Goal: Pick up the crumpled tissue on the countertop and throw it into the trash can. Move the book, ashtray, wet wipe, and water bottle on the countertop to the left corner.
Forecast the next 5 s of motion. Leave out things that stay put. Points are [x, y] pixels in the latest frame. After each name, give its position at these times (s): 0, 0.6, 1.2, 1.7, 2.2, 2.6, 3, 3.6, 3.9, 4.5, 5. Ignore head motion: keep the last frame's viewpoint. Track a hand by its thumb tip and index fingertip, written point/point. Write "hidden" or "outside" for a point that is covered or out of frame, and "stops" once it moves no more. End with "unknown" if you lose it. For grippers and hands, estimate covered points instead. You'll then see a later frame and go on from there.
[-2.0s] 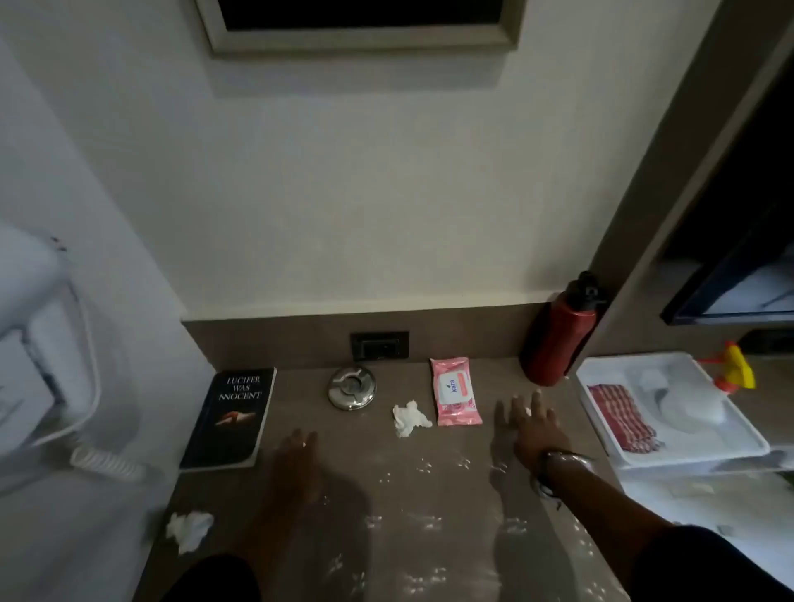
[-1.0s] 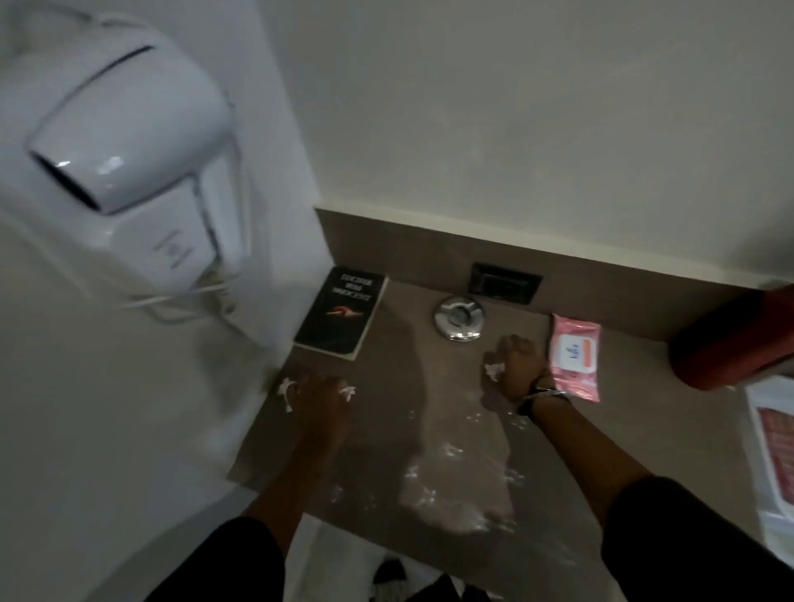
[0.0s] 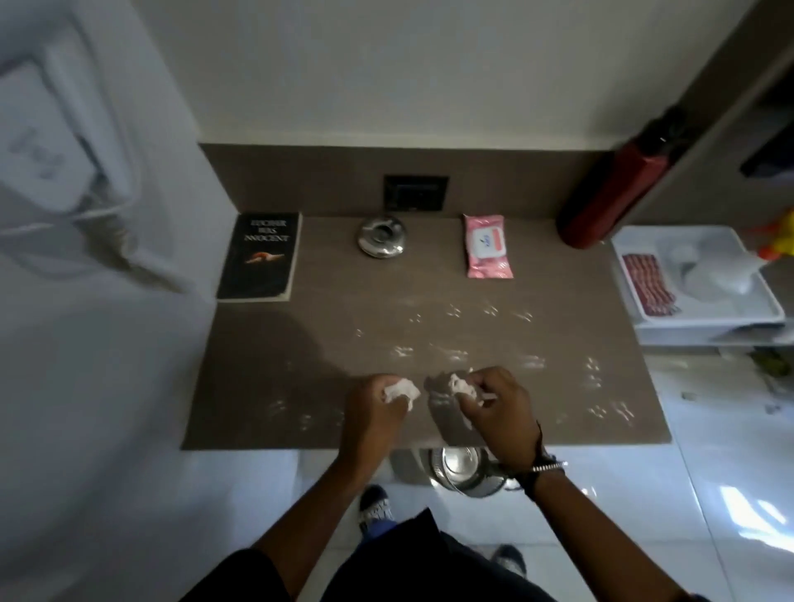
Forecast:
crumpled white tissue: [401, 392] [482, 486] [481, 474] hidden hidden hidden hidden hidden hidden hidden hidden
crumpled white tissue: [463, 389] [512, 484] [499, 475] hidden hidden hidden hidden hidden hidden hidden hidden
round steel ashtray: [382, 237] [382, 237] [382, 237] [382, 237] [382, 237] [386, 233] [384, 232] [253, 275] [258, 274] [247, 270] [248, 274]
pink wet wipe pack: [488, 246] [488, 246] [488, 246] [488, 246] [488, 246] [486, 229] [477, 237] [268, 223] [255, 235] [268, 231] [268, 231]
left hand: [407, 400]/[409, 386] [485, 491]/[480, 497] [478, 476]/[474, 468] [548, 482]/[541, 463] [426, 296]/[406, 270] [406, 250]/[371, 235] [414, 237]/[364, 219] [287, 277]/[222, 274] [281, 273]/[227, 267] [297, 267]/[255, 258] [358, 292]/[330, 285]
right hand: [463, 400]/[468, 388] [511, 482]/[508, 477] [518, 478]/[512, 479] [578, 484]/[567, 487] [497, 297]/[524, 272] [463, 243]/[487, 231] [465, 255]/[483, 236] [278, 241]/[273, 209] [268, 251]/[254, 222] [299, 206]/[295, 205] [584, 222]/[634, 224]

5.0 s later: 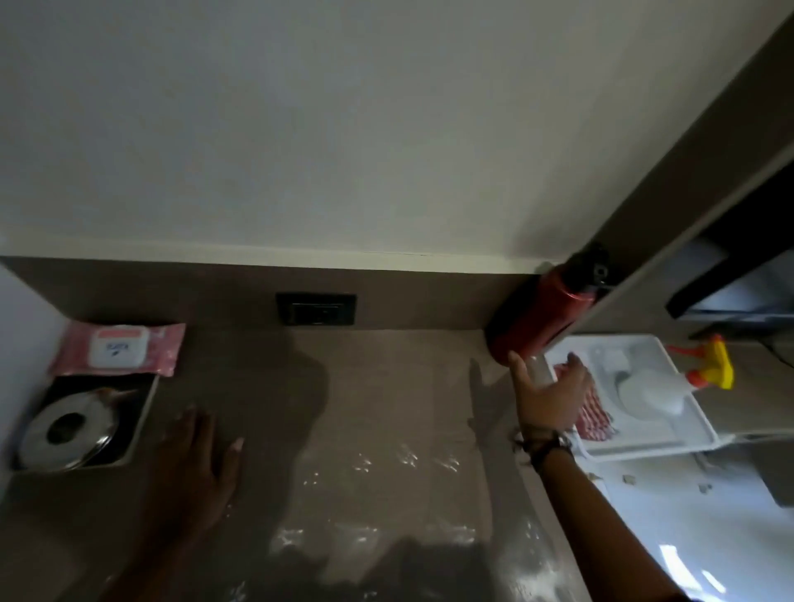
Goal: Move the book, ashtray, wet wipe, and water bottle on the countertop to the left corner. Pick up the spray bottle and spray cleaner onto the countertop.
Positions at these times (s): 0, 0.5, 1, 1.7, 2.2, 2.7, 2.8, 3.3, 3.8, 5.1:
red water bottle: [546, 310] [513, 302] [201, 294] [187, 317] stops
spray bottle with yellow trigger: [667, 386] [667, 386] [667, 386] [667, 386] [667, 386] [668, 381] [667, 384] [736, 425] outside [515, 583]
left hand: [237, 444]/[204, 428] [234, 444]/[206, 427] [243, 439]/[206, 414] [247, 447]/[211, 426] [552, 422]/[510, 385] [681, 413]/[635, 379] [671, 412]/[628, 379] [616, 427]/[578, 392] outside/[381, 541] outside/[372, 544]
right hand: [512, 357]/[566, 358] [461, 316]/[509, 316] [146, 346]/[191, 298] [318, 390]/[325, 367] [635, 417]/[648, 404] [675, 367]/[702, 358] [677, 356]/[692, 341] [746, 383]/[737, 374] outside [468, 508]/[460, 479]

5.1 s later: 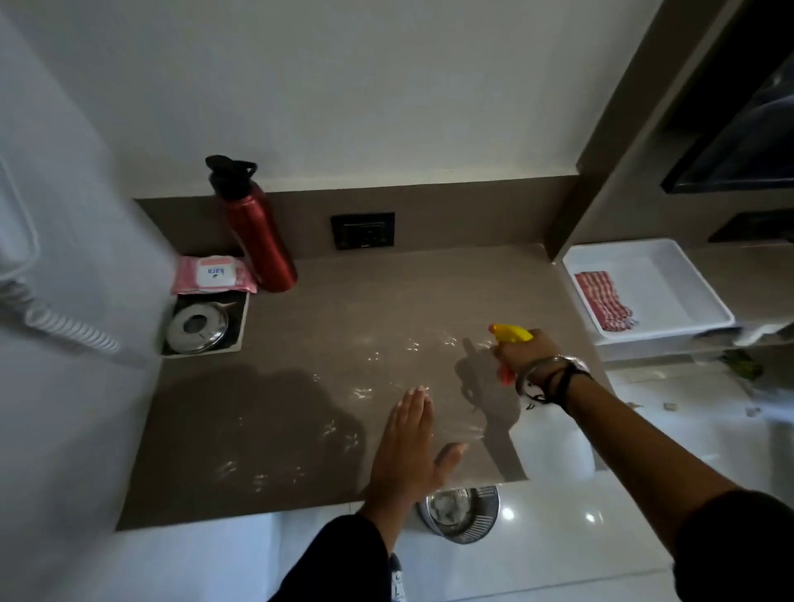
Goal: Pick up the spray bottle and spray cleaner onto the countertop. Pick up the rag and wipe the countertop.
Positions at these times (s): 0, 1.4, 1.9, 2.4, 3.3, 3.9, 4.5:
spray bottle with yellow trigger: [541, 410] [432, 492] [339, 498] [446, 530] [719, 310] [693, 268] [678, 272]
left hand: [461, 441]/[426, 398] [225, 466]/[196, 443] [176, 448]/[189, 438] [204, 441]/[195, 448] [605, 355]/[559, 326] [605, 355]/[558, 314] [610, 354]/[561, 312]
right hand: [498, 350]/[491, 337] [375, 424]/[378, 434] [219, 482]/[241, 455] [380, 496]/[378, 496] [716, 279]/[719, 260] [693, 229]/[689, 236] [589, 286]/[613, 283]

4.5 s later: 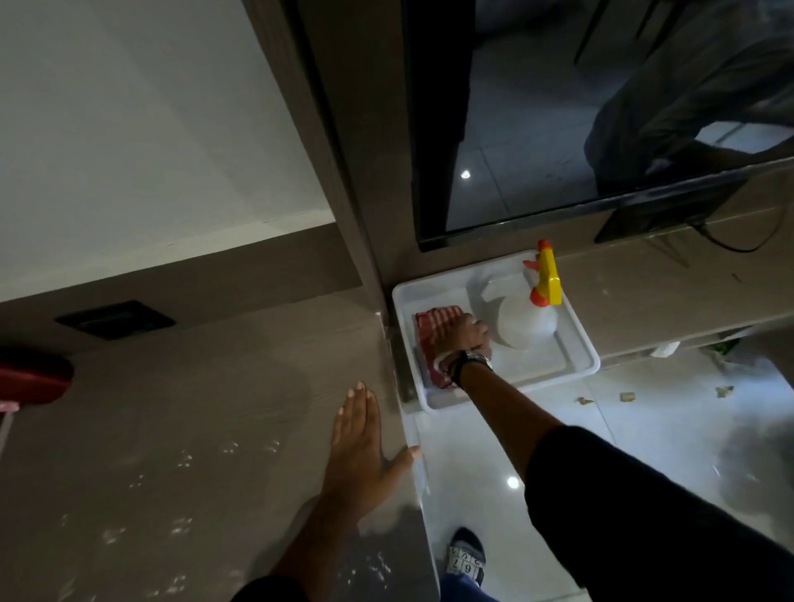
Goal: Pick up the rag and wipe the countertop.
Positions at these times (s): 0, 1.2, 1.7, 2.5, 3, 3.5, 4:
red and white checked rag: [440, 340] outside outside [361, 586] [316, 560] [366, 546] [359, 570]
left hand: [416, 446]/[369, 389] outside outside [247, 594]/[264, 555] [270, 516]/[286, 471] stops
right hand: [421, 338]/[462, 322] outside outside outside [305, 550]/[377, 525] [302, 524]/[380, 489] [297, 575]/[363, 516]

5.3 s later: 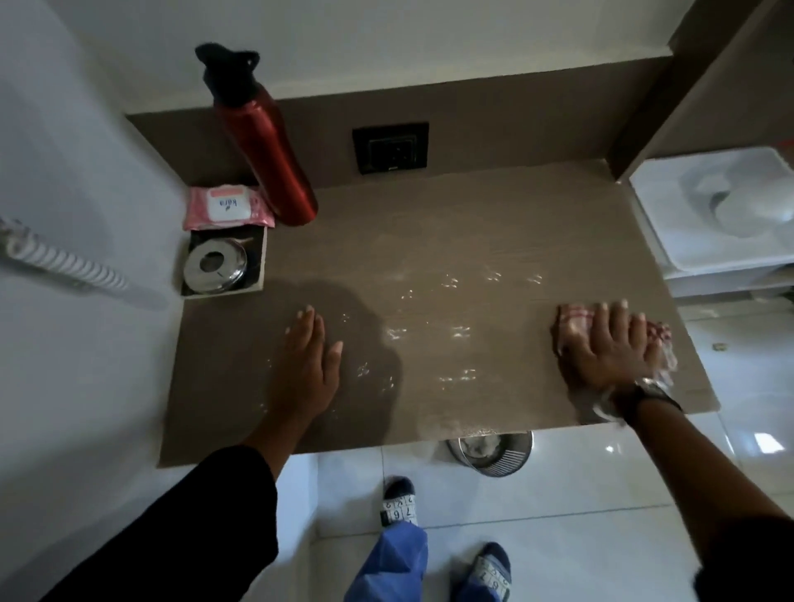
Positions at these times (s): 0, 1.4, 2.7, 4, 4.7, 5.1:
red and white checked rag: [610, 341] [522, 190] [475, 386] [395, 202] [347, 421] [303, 372]
left hand: [335, 346]/[315, 323] [346, 348]/[319, 319] [296, 340]/[287, 325] [244, 404]/[208, 373] [236, 407]/[211, 379] [237, 408]/[212, 384]
right hand: [571, 342]/[600, 309] [476, 179]/[514, 173] [441, 408]/[454, 363] [363, 206]/[390, 185] [323, 463]/[317, 411] [280, 414]/[278, 365]

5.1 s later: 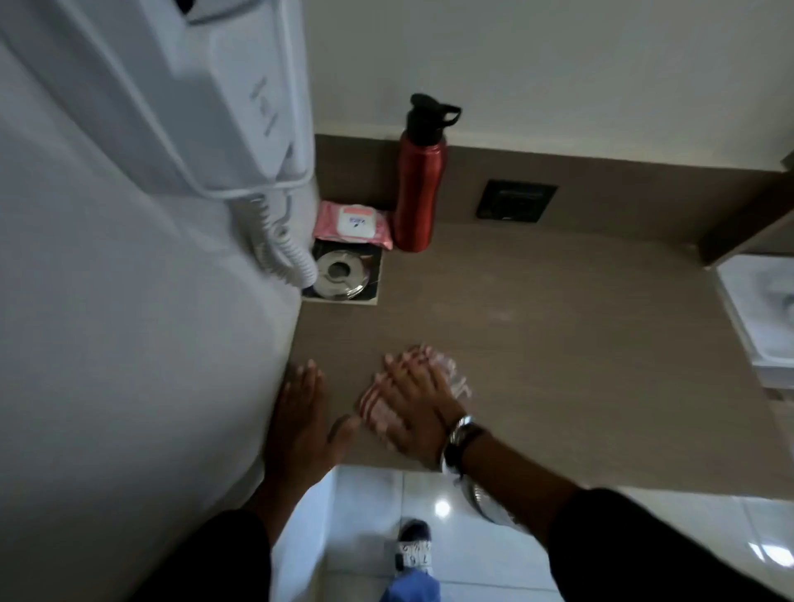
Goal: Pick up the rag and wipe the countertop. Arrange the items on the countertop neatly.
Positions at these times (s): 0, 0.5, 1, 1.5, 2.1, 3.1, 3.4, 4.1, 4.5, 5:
red water bottle: [421, 180] [421, 180] [421, 180] [421, 180] [421, 180] [421, 180] [421, 180] [421, 180] [421, 180] [466, 186]
red and white checked rag: [413, 391] [639, 362] [510, 445] [630, 475] [724, 403] [727, 302] [724, 307] [734, 305] stops
left hand: [351, 414]/[318, 387] [356, 416]/[316, 383] [355, 417]/[316, 382] [379, 407]/[350, 384] [767, 392]/[767, 387] [783, 305]/[786, 301] [783, 314]/[775, 305] [510, 310]/[478, 305] [435, 336]/[404, 314] [435, 336]/[405, 312]
right hand: [390, 428]/[387, 380] [615, 342]/[640, 332] [474, 491]/[494, 423] [664, 502]/[660, 474] outside/[768, 357] [781, 284]/[770, 304] [776, 311]/[773, 304] [629, 284]/[628, 263] [413, 218]/[444, 194] [443, 221]/[471, 206]

